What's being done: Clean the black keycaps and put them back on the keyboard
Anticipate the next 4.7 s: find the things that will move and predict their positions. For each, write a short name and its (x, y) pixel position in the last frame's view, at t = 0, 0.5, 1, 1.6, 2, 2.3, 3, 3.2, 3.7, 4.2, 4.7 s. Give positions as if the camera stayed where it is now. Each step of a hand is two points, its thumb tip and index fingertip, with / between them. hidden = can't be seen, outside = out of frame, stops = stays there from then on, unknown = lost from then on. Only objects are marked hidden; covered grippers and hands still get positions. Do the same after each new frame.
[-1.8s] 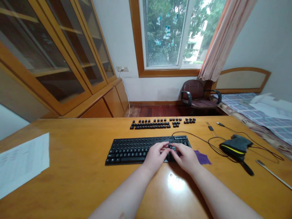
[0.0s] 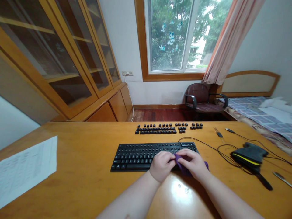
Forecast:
purple cleaning cloth: (185, 165) (183, 164) (183, 164) (184, 166) (183, 165) (181, 164) (187, 163) (197, 169) (195, 177) stops
black keycap: (175, 154) (176, 154) (176, 154) (177, 155) (177, 153) (177, 151) (173, 150) (169, 147) (177, 151) (181, 151) (181, 152)
left hand: (175, 160)/(176, 161) (176, 159)/(175, 155) (175, 157)/(177, 155) (174, 156)/(177, 156) (175, 159)/(179, 156) (176, 153)/(177, 152) (175, 151)/(173, 149) (168, 148)/(168, 145) (175, 154)/(176, 153) (179, 160)/(178, 151) (182, 164)/(181, 152)
right hand: (178, 159)/(177, 157) (178, 158)/(176, 152) (179, 158)/(176, 151) (180, 159)/(179, 157) (178, 157)/(179, 157) (180, 156)/(177, 152) (188, 149)/(186, 145) (199, 150)/(195, 153) (180, 156)/(177, 153) (184, 153)/(180, 151) (184, 153)/(180, 152)

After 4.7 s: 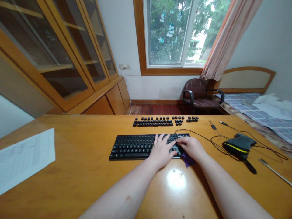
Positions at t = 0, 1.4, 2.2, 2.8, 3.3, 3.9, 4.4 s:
left hand: (177, 153)/(176, 142) (176, 152)/(175, 142) (177, 152)/(175, 142) (176, 152)/(176, 143) (177, 152)/(176, 144) (174, 148)/(174, 144) (171, 146)/(171, 149)
right hand: (179, 143)/(175, 142) (179, 143)/(176, 139) (179, 141)/(178, 141) (178, 141)/(176, 141) (178, 142)/(177, 144) (189, 133)/(189, 132) (182, 125)/(181, 122)

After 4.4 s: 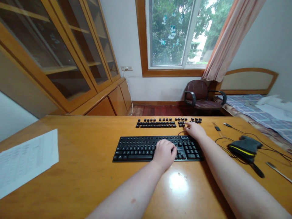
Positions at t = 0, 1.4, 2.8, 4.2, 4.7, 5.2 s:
purple cleaning cloth: hidden (198, 153) (182, 151) stops
black keycap: (184, 125) (175, 142) (177, 146) (177, 144) stops
left hand: (175, 148)/(175, 151) (175, 145)/(175, 140) (177, 150)/(177, 146) (177, 146)/(176, 143) (176, 146)/(176, 142) (176, 147)/(175, 141)
right hand: (185, 127)/(184, 124) (179, 148)/(176, 140) (179, 145)/(178, 145) (179, 147)/(177, 143) stops

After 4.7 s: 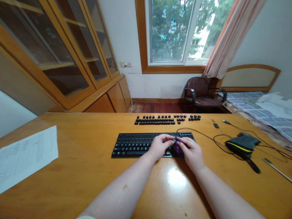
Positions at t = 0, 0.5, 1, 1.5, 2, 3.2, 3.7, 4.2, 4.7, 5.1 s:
purple cleaning cloth: (178, 147) (178, 147) (179, 146) (179, 147) (178, 148) hidden (183, 153) stops

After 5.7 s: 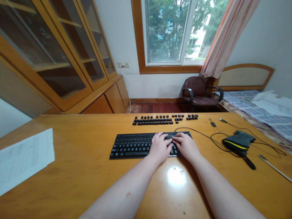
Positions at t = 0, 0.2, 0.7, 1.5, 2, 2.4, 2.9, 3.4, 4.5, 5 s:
purple cleaning cloth: (181, 153) (181, 153) (181, 153) (181, 153) (181, 153) (181, 153) (181, 153) (184, 139) (175, 147) (178, 145)
black keycap: (177, 122) (177, 122) (177, 122) (177, 122) (177, 122) (179, 123) (172, 139) (167, 136) hidden (173, 139)
left hand: (172, 145)/(173, 140) (172, 145)/(174, 140) (174, 147)/(174, 142) (170, 143)/(172, 139) (170, 144)/(172, 140) (170, 143)/(171, 139) (173, 144)/(173, 138) (169, 140)/(167, 134) (169, 144)/(175, 141) (172, 143)/(172, 135)
right hand: (174, 140)/(171, 138) (175, 140)/(172, 138) (174, 140)/(172, 141) (184, 125)/(183, 124) (178, 124)/(177, 121) (179, 124)/(177, 123) (174, 143)/(172, 140) (183, 137)/(183, 132) (174, 142)/(173, 142) (182, 138)/(179, 138)

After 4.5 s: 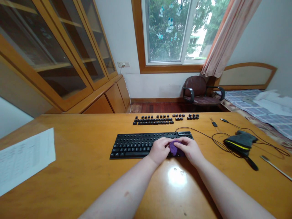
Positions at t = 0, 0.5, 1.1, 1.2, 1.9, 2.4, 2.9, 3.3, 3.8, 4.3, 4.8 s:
black keycap: hidden (173, 139) (174, 140) (174, 140) (174, 142) (174, 139) (175, 140) (180, 137) (178, 139) (177, 139) hidden
left hand: (169, 145)/(176, 141) (173, 143)/(172, 135) (172, 142)/(173, 139) (172, 142)/(173, 139) (173, 144)/(172, 142) (172, 141)/(173, 140) (172, 142)/(173, 141) (173, 144)/(175, 142) (173, 142)/(175, 140) (171, 141)/(175, 138) (172, 142)/(173, 141)
right hand: (175, 143)/(174, 142) (183, 138)/(179, 138) (176, 142)/(174, 139) (176, 143)/(173, 139) (176, 145)/(174, 140) (177, 142)/(175, 138) (175, 143)/(175, 138) (181, 140)/(180, 136) (178, 143)/(177, 139) (178, 143)/(176, 139) (178, 143)/(177, 143)

